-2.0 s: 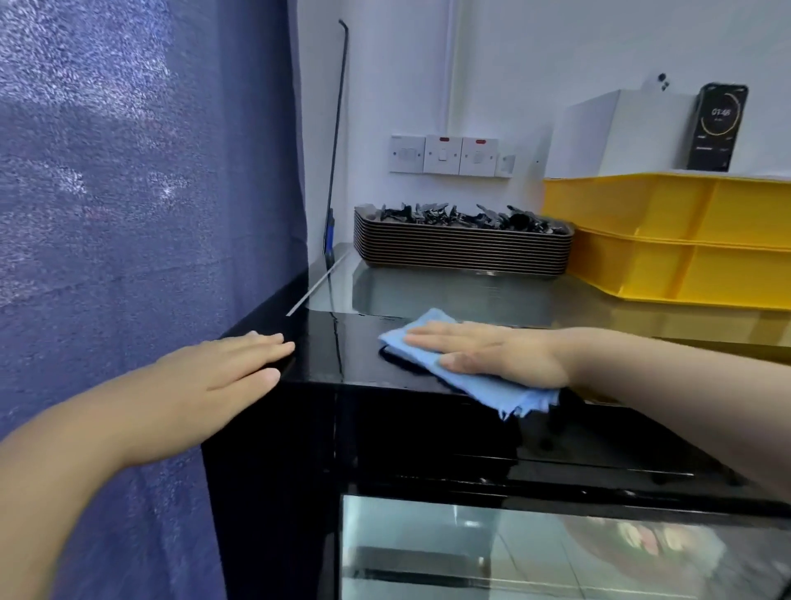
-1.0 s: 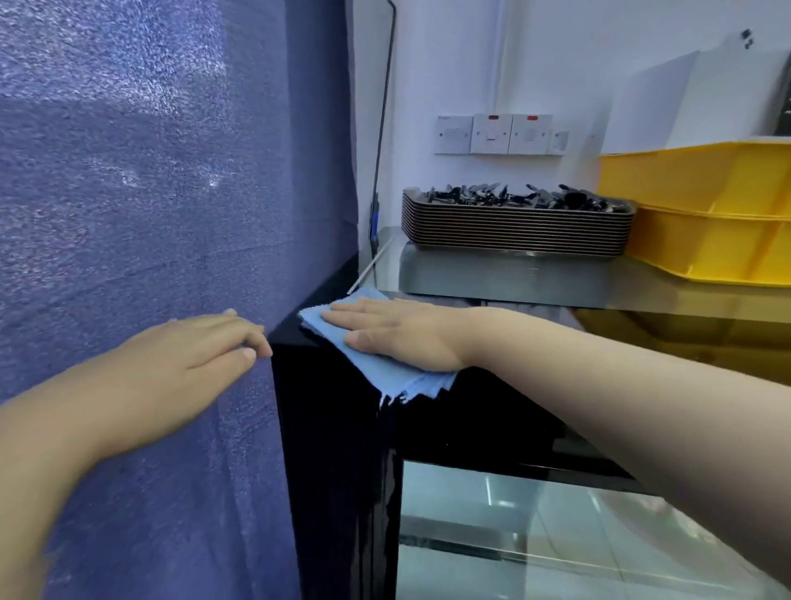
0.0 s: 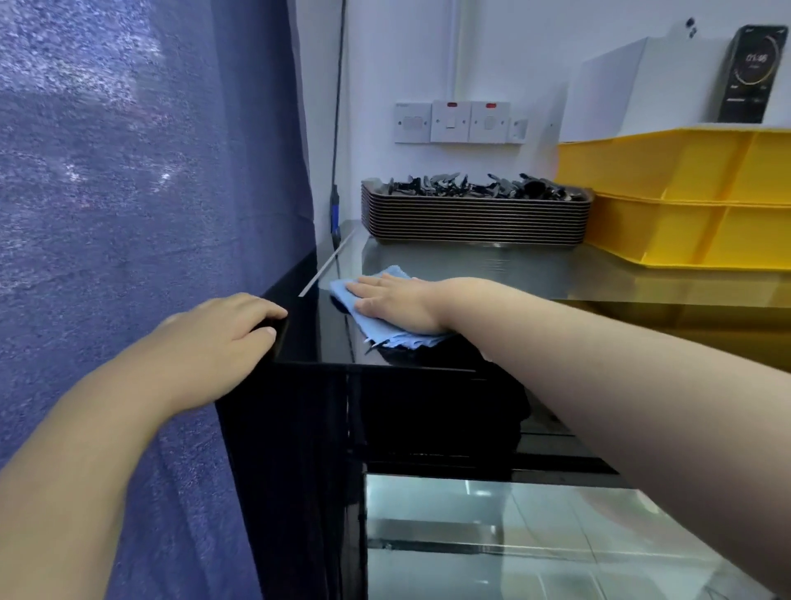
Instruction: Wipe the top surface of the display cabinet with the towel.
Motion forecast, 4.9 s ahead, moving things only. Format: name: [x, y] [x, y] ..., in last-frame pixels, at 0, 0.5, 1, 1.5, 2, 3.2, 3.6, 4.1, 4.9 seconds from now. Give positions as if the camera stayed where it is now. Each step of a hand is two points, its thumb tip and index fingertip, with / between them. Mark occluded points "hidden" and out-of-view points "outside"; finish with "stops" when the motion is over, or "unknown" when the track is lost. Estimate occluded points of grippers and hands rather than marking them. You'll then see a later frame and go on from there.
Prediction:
light blue towel: [388, 309] [781, 333] [630, 327] outside outside [737, 297] outside outside outside
left hand: [275, 314]/[293, 303] [484, 307]/[483, 284] [489, 312]/[487, 308] outside/[764, 321] [785, 340]/[772, 332] [699, 301]/[676, 297] outside outside outside/[770, 318]
right hand: [359, 302]/[349, 284] [755, 317]/[733, 304] [622, 314]/[602, 306] outside outside [713, 286]/[680, 273] outside outside outside

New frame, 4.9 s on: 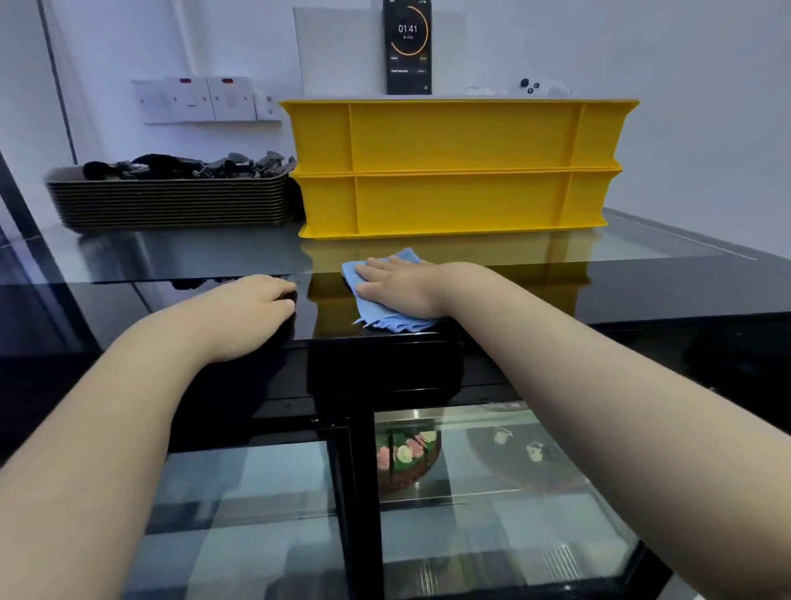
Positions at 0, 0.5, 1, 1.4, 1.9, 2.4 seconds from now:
light blue towel: [392, 292] [617, 294] outside [639, 294] [248, 300] [272, 282]
left hand: [286, 294]/[298, 283] [495, 279]/[489, 262] [618, 285]/[607, 265] [414, 276]/[414, 277] outside outside/[20, 304]
right hand: [368, 290]/[360, 271] [586, 282]/[561, 261] outside [614, 276]/[604, 272] [222, 296]/[235, 288] [222, 278]/[246, 265]

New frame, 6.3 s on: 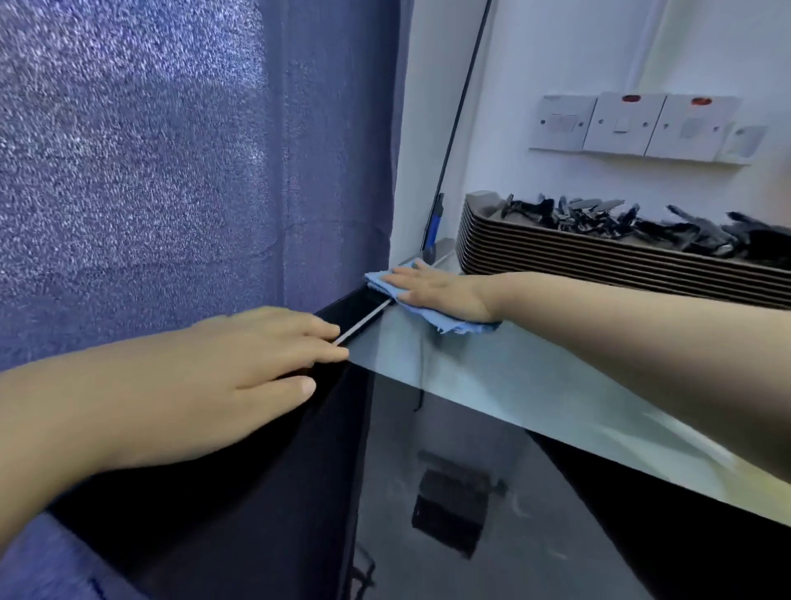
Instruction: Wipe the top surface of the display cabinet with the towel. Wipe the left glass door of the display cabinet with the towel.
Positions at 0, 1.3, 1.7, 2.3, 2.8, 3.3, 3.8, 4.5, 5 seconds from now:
light blue towel: [429, 298] hidden hidden outside [380, 525] outside hidden hidden outside

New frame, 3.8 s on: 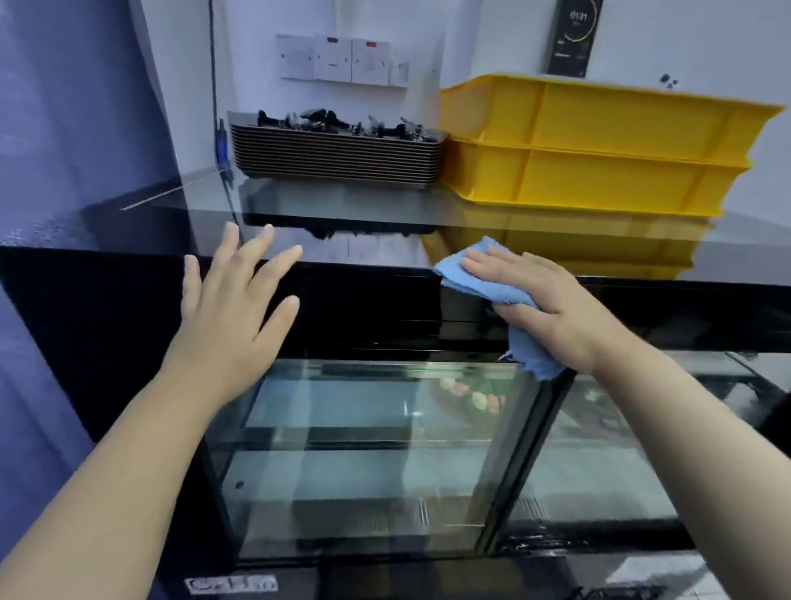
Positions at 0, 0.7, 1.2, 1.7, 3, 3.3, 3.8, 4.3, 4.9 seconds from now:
light blue towel: [507, 304] [460, 311] [263, 320] [270, 441] [249, 408] [226, 407] [278, 391] [249, 426] [275, 466]
left hand: [288, 298]/[295, 248] [155, 342]/[138, 288] [154, 379]/[126, 327] [164, 403]/[138, 368] [167, 435]/[139, 403] [169, 434]/[138, 405] [177, 453]/[151, 422] [182, 482]/[161, 452] [189, 480]/[163, 459]
right hand: [491, 299]/[463, 256] [426, 302]/[492, 275] [222, 332]/[244, 281] [245, 455]/[242, 419] [228, 409]/[224, 372] [197, 415]/[194, 374] [245, 392]/[250, 351] [215, 426]/[224, 391] [254, 461]/[256, 434]

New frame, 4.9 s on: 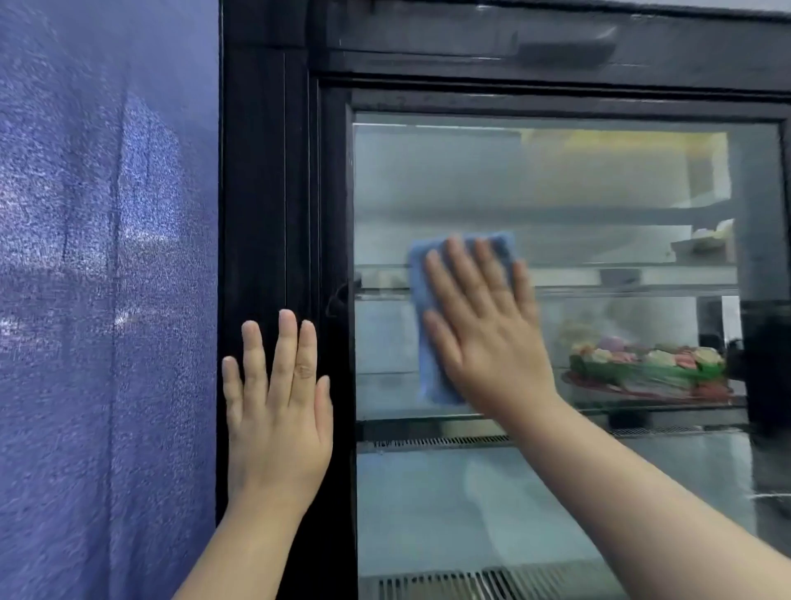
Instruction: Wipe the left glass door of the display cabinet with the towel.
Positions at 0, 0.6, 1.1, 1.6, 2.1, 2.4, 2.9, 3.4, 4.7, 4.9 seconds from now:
light blue towel: [465, 315] [389, 448] [453, 458] [551, 485] [542, 506] [529, 413] [592, 238] [522, 214] [705, 298] [653, 381]
left hand: [320, 379]/[295, 321] [322, 433]/[296, 370] [321, 505]/[299, 442] [356, 478]/[332, 419] [413, 458]/[396, 403] [445, 316]/[425, 260] [441, 243]/[430, 206] [432, 201]/[411, 166] [562, 359]/[548, 303] [558, 368]/[545, 310]
right hand: [435, 308]/[440, 253] [366, 451]/[356, 391] [423, 457]/[417, 400] [507, 470]/[529, 408] [521, 505]/[504, 448] [510, 409]/[495, 356] [565, 221]/[584, 174] [508, 211]/[500, 166] [674, 277]/[704, 230] [626, 382]/[622, 327]

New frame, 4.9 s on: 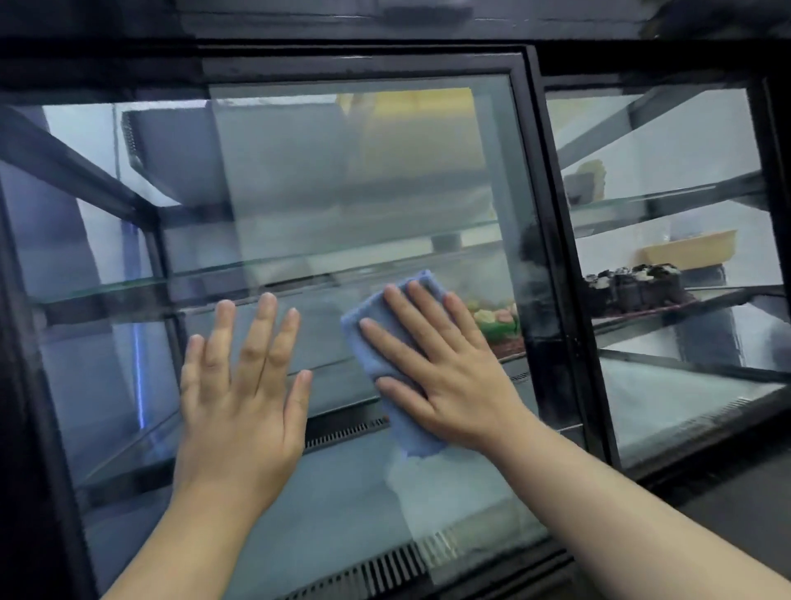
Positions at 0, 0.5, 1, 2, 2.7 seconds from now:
light blue towel: [407, 360] [478, 356] [477, 447] [535, 285] [515, 227]
left hand: [300, 371]/[281, 309] [295, 379]/[281, 314] [341, 420]/[326, 359] [396, 282]/[382, 229] [374, 293]/[359, 233]
right hand: [382, 367]/[372, 310] [447, 341]/[463, 289] [437, 433]/[461, 375] [511, 269]/[538, 223] [486, 215]/[509, 160]

